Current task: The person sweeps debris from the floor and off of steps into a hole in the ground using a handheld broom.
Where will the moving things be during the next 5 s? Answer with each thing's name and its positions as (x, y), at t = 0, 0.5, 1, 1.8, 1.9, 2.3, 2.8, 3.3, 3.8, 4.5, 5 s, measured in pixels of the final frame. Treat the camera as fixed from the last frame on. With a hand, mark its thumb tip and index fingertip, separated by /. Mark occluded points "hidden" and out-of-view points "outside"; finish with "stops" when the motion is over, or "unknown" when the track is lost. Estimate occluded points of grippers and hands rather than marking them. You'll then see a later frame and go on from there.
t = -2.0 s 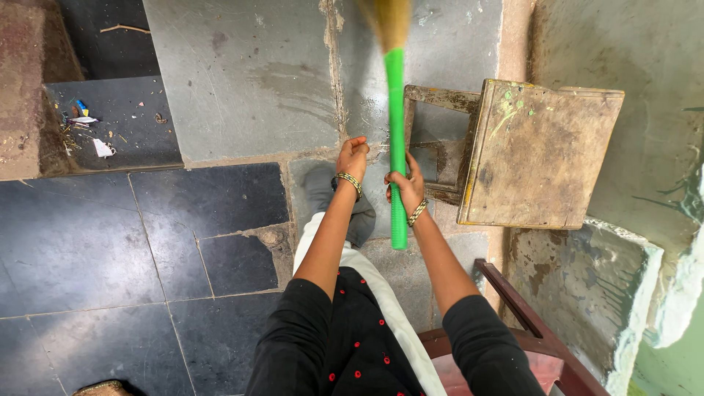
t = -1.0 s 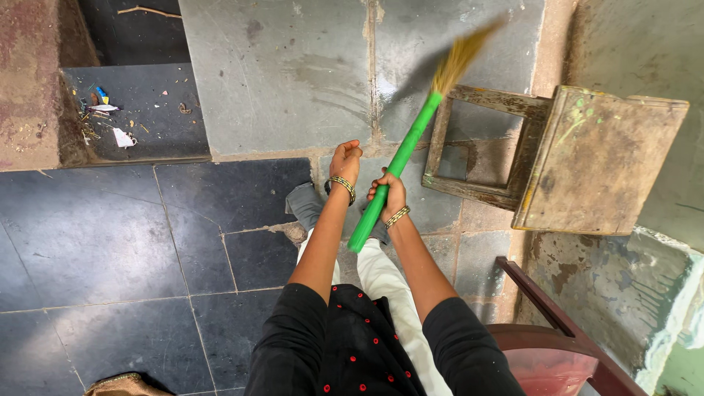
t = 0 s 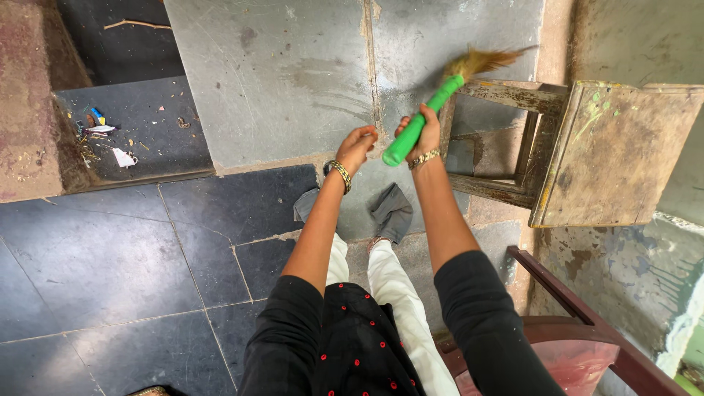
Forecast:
grass broom with green handle: (443, 93) (416, 79) (338, 88) (312, 90) (307, 89) (312, 86) (247, 91) (212, 88) (199, 101) (206, 98) (206, 92)
left hand: (376, 134)/(375, 128) (367, 139)/(367, 133) (347, 141)/(348, 134) (318, 144)/(317, 138) (312, 146)/(311, 140) (292, 147)/(291, 140) (275, 149)/(275, 141) (258, 156)/(257, 150) (253, 161)/(254, 153) (268, 167)/(267, 161) (260, 168)/(259, 161)
right hand: (425, 103)/(417, 113) (382, 139)/(384, 138) (370, 167)/(379, 131) (340, 171)/(349, 144) (340, 174)/(342, 137) (309, 156)/(328, 134) (289, 177)/(289, 137) (261, 166)/(264, 130) (255, 168)/(257, 139) (257, 145)/(242, 144) (239, 136)/(226, 131)

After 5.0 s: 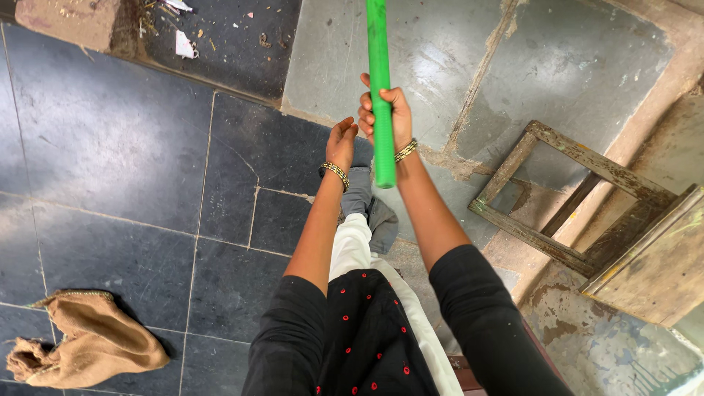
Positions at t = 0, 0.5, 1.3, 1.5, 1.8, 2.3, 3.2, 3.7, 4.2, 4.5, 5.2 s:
grass broom with green handle: (377, 31) (386, 41) (442, 96) (459, 86) (508, 85) (454, 100) (395, 103) (375, 120) (380, 114) (380, 153) (331, 125)
left hand: (354, 128)/(351, 120) (351, 148)/(348, 138) (379, 167)/(378, 157) (383, 174)/(381, 163) (392, 176)/(389, 166) (388, 175)/(387, 165) (320, 156)/(322, 145) (308, 156)/(310, 146) (304, 158)/(306, 149) (297, 160)/(299, 150) (286, 162)/(284, 151)
right hand: (385, 91)/(366, 79) (396, 103)/(378, 91) (417, 185)/(434, 149) (424, 197)/(453, 158) (429, 212)/(473, 184) (422, 192)/(455, 159) (357, 181)/(389, 157) (349, 178)/(358, 168) (343, 191)/(363, 173) (336, 194)/(351, 193) (296, 197)/(310, 188)

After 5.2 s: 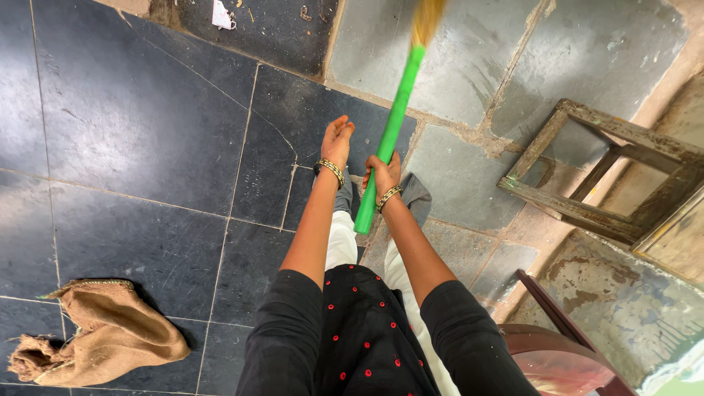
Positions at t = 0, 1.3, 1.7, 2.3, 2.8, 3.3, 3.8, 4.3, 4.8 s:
grass broom with green handle: (407, 86) outside (402, 2) (395, 4) (407, 8) (390, 15) outside outside outside
left hand: (351, 128)/(345, 118) (325, 115)/(322, 105) (330, 108)/(327, 99) (337, 103)/(352, 112) (339, 106)/(354, 121) (347, 123)/(352, 131) (334, 112)/(348, 112) (317, 69)/(340, 47) (378, 14)/(382, 14)
right hand: (367, 161)/(378, 153) (394, 14)/(393, 16) (369, 55)/(397, 27) (344, 74)/(397, 38) (356, 76)/(406, 44) (353, 99)/(383, 73) (344, 86)/(406, 56) (324, 34)/outside outside

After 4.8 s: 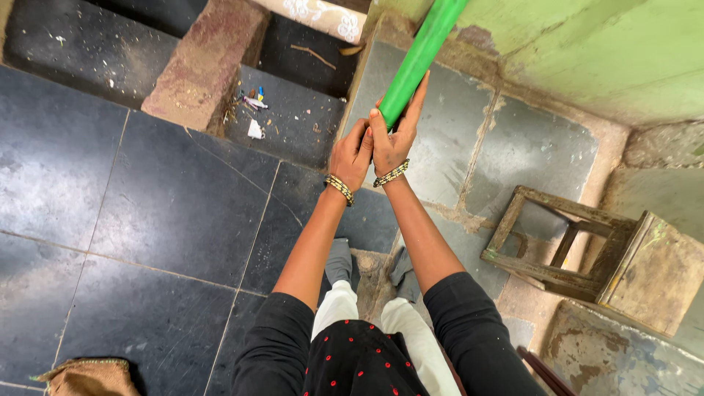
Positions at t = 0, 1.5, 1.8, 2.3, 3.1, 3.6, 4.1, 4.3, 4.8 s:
grass broom with green handle: (432, 33) (386, 118) (386, 116) (384, 111) (404, 107) (398, 106) (393, 108) (403, 105) (404, 106)
left hand: (371, 128)/(373, 128) (347, 187)/(350, 186) (351, 189)/(351, 188) (348, 186)/(349, 183) (351, 178)/(351, 177) (351, 174)/(351, 173) (352, 175)/(352, 174) (351, 174)/(350, 173) (352, 170)/(353, 168)
right hand: (375, 110)/(428, 73) (378, 162)/(395, 144) (383, 170)/(397, 144) (387, 155)/(397, 131) (396, 138)/(400, 125) (396, 141)/(393, 133) (388, 154)/(388, 148) (398, 133)/(397, 132) (398, 138)/(400, 139)

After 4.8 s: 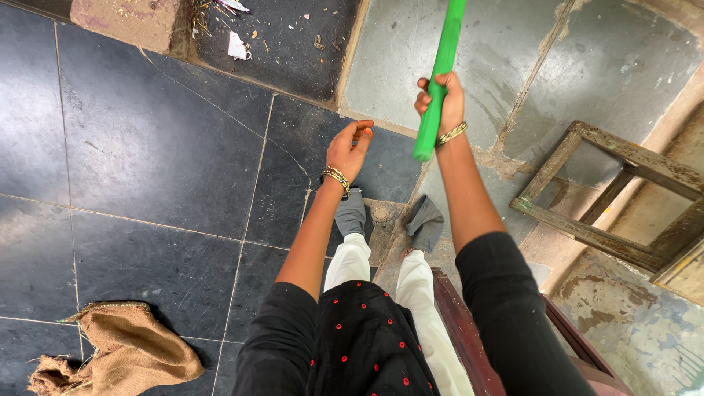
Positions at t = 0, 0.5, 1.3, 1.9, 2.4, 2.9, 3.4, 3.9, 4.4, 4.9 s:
grass broom with green handle: (452, 24) (451, 30) (416, 46) (399, 101) (425, 144) (435, 156) (359, 205) (366, 230) (310, 221) (285, 222)
left hand: (370, 129)/(370, 124) (369, 131)/(369, 126) (372, 134)/(371, 130) (382, 154)/(380, 147) (413, 183)/(410, 175) (417, 222)/(412, 212) (372, 250)/(366, 241) (342, 260)/(334, 248) (318, 266)/(313, 255) (309, 267)/(306, 254)
right hand: (437, 77)/(440, 79) (445, 83)/(441, 78) (409, 118)/(407, 104) (398, 179)/(399, 175) (412, 210)/(416, 203) (428, 233)/(433, 221) (380, 258)/(383, 256) (356, 271)/(359, 272) (327, 279)/(332, 271) (318, 266)/(321, 260)

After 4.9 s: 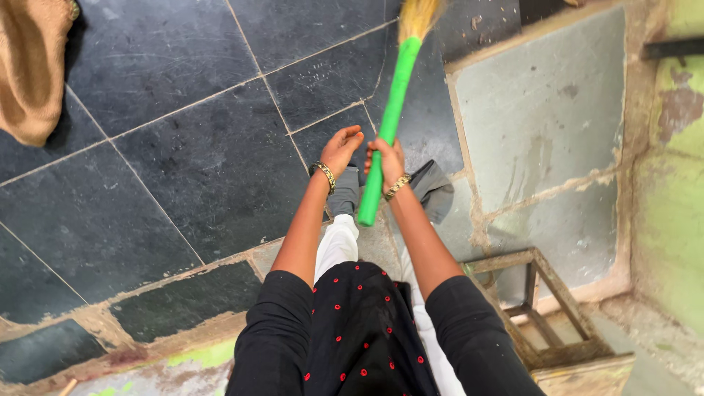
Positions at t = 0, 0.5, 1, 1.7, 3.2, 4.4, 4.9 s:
grass broom with green handle: (401, 75) (340, 121) (478, 94) (427, 188) (407, 145) (340, 168) (422, 35)
left hand: (361, 135)/(358, 127) (384, 141)/(366, 140) (447, 155)/(423, 148) (444, 163)/(411, 158) (420, 173)/(404, 174) (372, 172)/(366, 176) (353, 134)/(345, 135)
right hand: (375, 140)/(375, 141) (413, 182)/(411, 167) (510, 155)/(511, 146) (490, 203)/(485, 192) (463, 174)/(462, 155) (404, 178)/(393, 157) (435, 99)/(445, 93)

